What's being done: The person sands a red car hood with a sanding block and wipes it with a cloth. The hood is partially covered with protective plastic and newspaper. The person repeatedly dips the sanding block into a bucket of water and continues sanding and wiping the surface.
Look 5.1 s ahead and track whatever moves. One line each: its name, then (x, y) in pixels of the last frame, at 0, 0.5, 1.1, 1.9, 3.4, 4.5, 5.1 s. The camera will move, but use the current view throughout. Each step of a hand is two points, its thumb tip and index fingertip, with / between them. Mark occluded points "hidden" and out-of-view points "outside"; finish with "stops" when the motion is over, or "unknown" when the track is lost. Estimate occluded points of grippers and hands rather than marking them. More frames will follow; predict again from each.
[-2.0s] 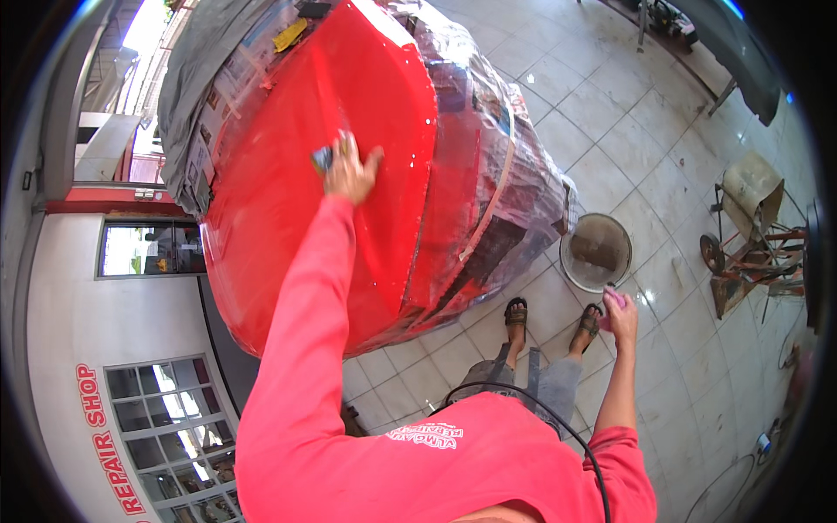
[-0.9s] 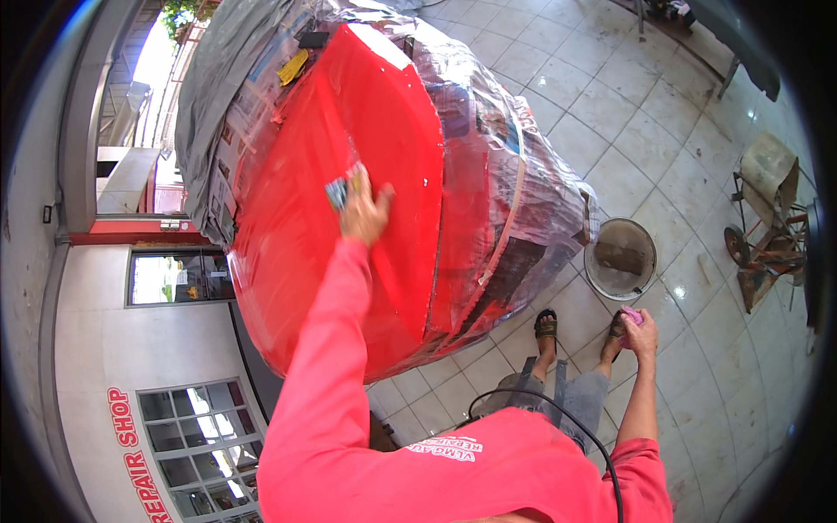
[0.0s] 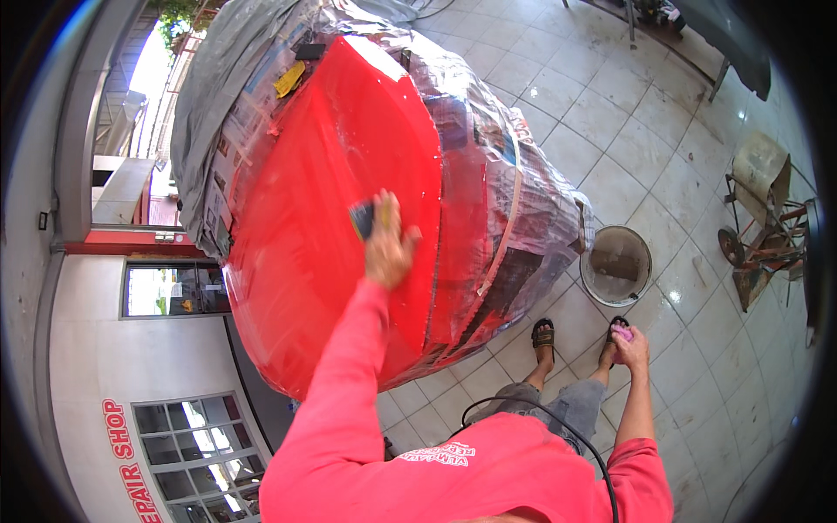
black and yellow sanding block: (365, 218) (356, 170) (366, 152) (374, 174) (325, 188) (322, 191) (332, 188)
pink cloth: (621, 333) (640, 353) (657, 343) (631, 340) (620, 294) (652, 336) (639, 326)
left hand: (420, 233)/(391, 199) (400, 166)/(375, 144) (414, 149)/(391, 129) (413, 191)/(403, 159) (372, 170)/(339, 162) (363, 183)/(356, 167) (376, 177)/(349, 161)
right hand: (613, 335)/(622, 333) (632, 351)/(641, 351) (651, 338)/(659, 339) (623, 339)/(632, 338) (611, 294)/(618, 291) (643, 333)/(650, 333) (628, 324)/(637, 324)

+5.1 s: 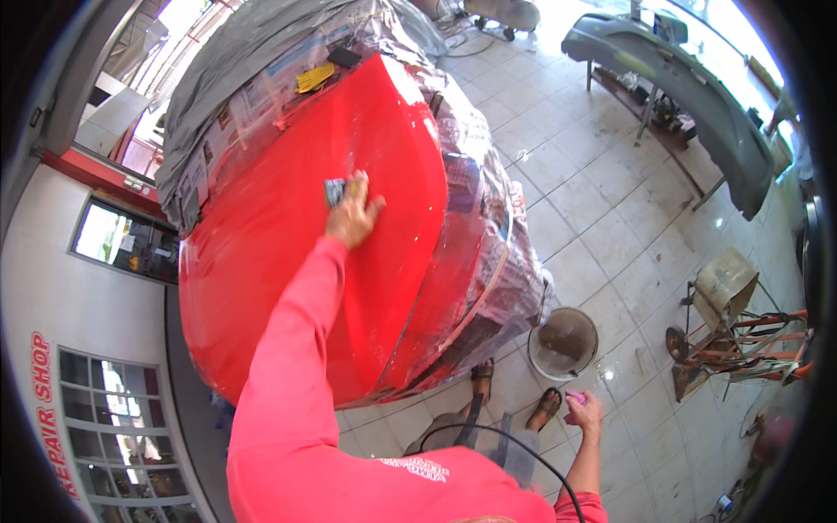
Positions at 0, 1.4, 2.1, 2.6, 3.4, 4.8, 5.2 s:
black and yellow sanding block: (336, 192) (351, 172) (389, 217) (387, 177) (344, 344) (368, 300) (354, 341)
pink cloth: (575, 401) (556, 380) (553, 401) (553, 389) (564, 391) (551, 396) (554, 447)
left hand: (382, 198)/(361, 172) (404, 182)/(379, 155) (433, 269)/(423, 215) (439, 212)/(418, 168) (396, 356)/(371, 326) (405, 326)/(407, 299) (374, 365)/(386, 351)
right hand: (566, 398)/(574, 399) (547, 380)/(558, 377) (545, 400)/(555, 399) (544, 388)/(554, 387) (556, 392)/(565, 388) (542, 398)/(553, 394) (548, 439)/(552, 439)

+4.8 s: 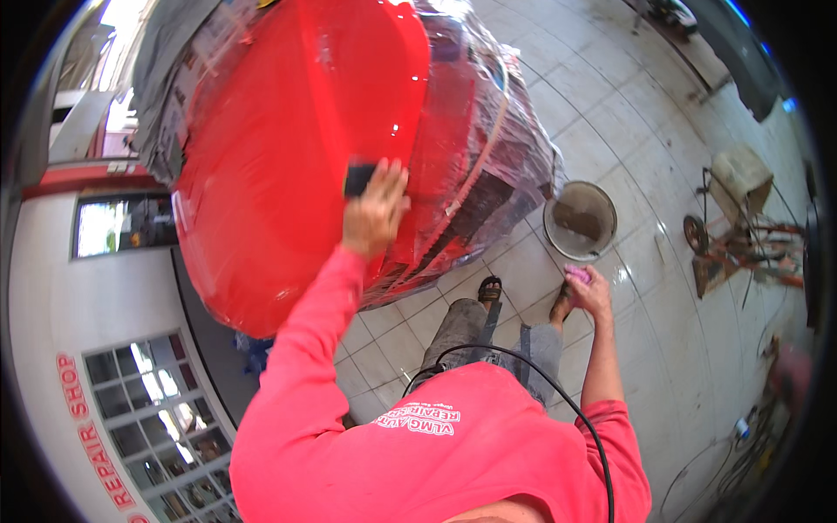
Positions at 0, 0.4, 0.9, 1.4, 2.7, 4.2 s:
black and yellow sanding block: (361, 180) (354, 228) (349, 257) (352, 239) hidden (418, 248)
pink cloth: (577, 275) (586, 333) (565, 341) (553, 335) (429, 350) (349, 394)
left hand: (407, 202)/(404, 173) (379, 252)/(390, 233) (365, 292)/(377, 275) (363, 262)/(389, 256) (406, 330)/(424, 315) (348, 379)/(349, 375)
right hand: (568, 276)/(578, 273) (579, 324)/(583, 324) (558, 334)/(562, 334) (544, 330)/(551, 328) (427, 327)/(424, 315) (399, 257)/(397, 231)

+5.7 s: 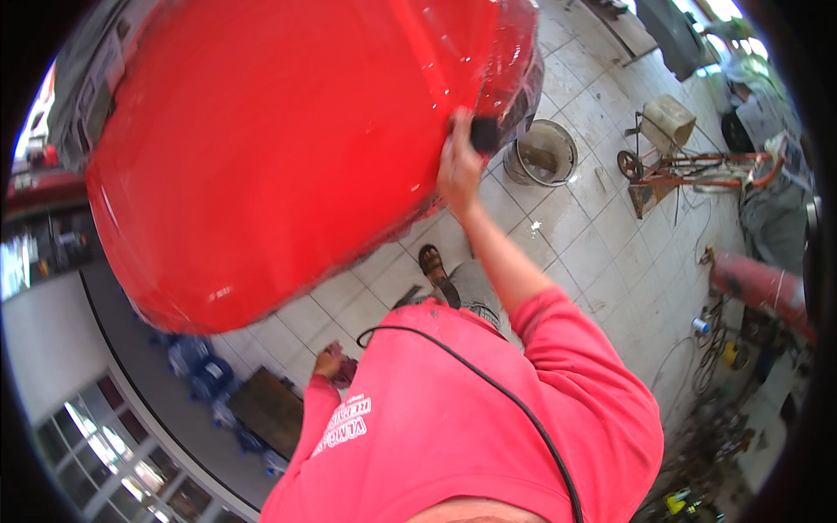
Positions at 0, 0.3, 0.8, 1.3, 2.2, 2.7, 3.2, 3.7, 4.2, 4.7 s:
black and yellow sanding block: (483, 133) (493, 98) (487, 86) (479, 121) (466, 126) (477, 127) (476, 127) (456, 36) (443, 16) outside
pink cloth: (344, 369) (320, 363) (316, 343) (316, 345) (419, 105) (319, 316) (318, 377) (342, 371) (382, 357) (440, 347)
left hand: (346, 357)/(337, 342) (328, 358)/(321, 340) (325, 346)/(323, 332) (325, 344)/(323, 336) (410, 81)/(418, 77) (310, 302)/(315, 287) (321, 372)/(322, 364) (343, 361)/(342, 351) (380, 349)/(379, 344) (434, 335)/(428, 328)
right hand: (451, 141)/(464, 112) (461, 112)/(475, 82) (453, 90)/(466, 64) (442, 135)/(454, 105) (426, 133)/(439, 101) (443, 133)/(454, 103) (440, 149)/(452, 117) (424, 51)/(423, 28) (415, 40)/(412, 21) (399, 16)/(390, 0)

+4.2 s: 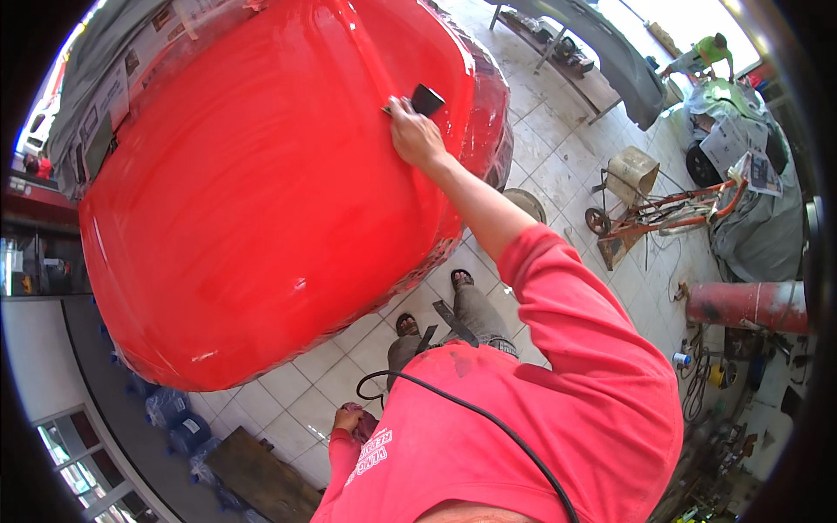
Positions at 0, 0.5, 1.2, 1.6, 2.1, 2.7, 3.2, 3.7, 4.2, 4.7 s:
black and yellow sanding block: (424, 101) (404, 80) (413, 59) (412, 33) (407, 27) (461, 57) (454, 82) (434, 80) (442, 78) (455, 85)
pink cloth: (362, 421) (419, 410) (419, 402) (399, 406) (395, 396) (408, 390) (398, 399) (387, 401) (402, 407) (401, 408)
left hand: (361, 413)/(359, 409) (413, 400)/(407, 394) (410, 393)/(407, 388) (394, 394)/(391, 389) (388, 382)/(385, 377) (398, 376)/(393, 370) (390, 387)/(385, 381) (379, 388)/(374, 381) (392, 397)/(389, 391) (389, 395)/(384, 389)
right hand: (397, 124)/(396, 104) (384, 99)/(377, 82) (396, 82)/(392, 65) (396, 49)/(390, 35) (388, 44)/(383, 34) (444, 82)/(437, 62) (440, 108)/(428, 84) (420, 107)/(408, 84) (418, 105)/(416, 79) (440, 106)/(430, 85)

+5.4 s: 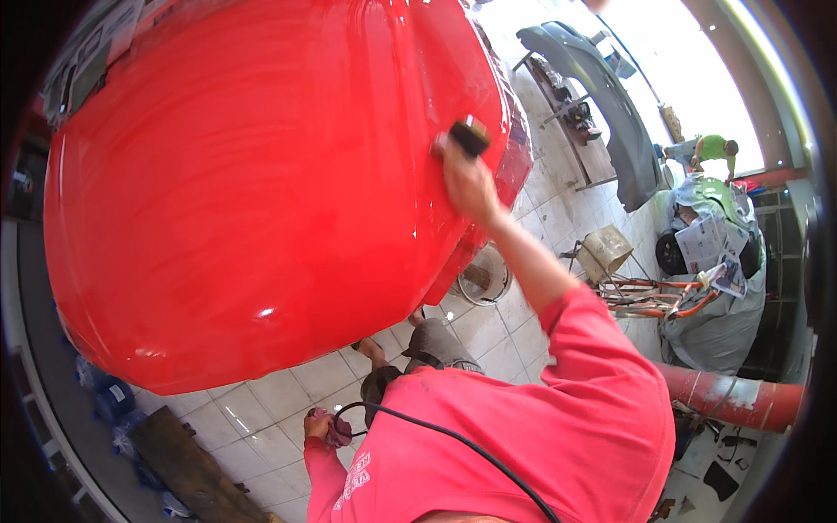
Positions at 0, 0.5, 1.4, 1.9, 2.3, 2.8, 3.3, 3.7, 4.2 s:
black and yellow sanding block: (467, 136) (470, 129) (458, 163) (451, 155) (449, 92) (447, 107) (450, 91) (455, 164) (450, 153)
right hand: (450, 163)/(442, 138) (457, 153)/(445, 131) (437, 193)/(428, 165) (427, 182)/(423, 151) (419, 112)/(420, 89) (420, 130)/(422, 102) (412, 104)/(422, 83) (396, 179)/(423, 148) (391, 165)/(419, 134)

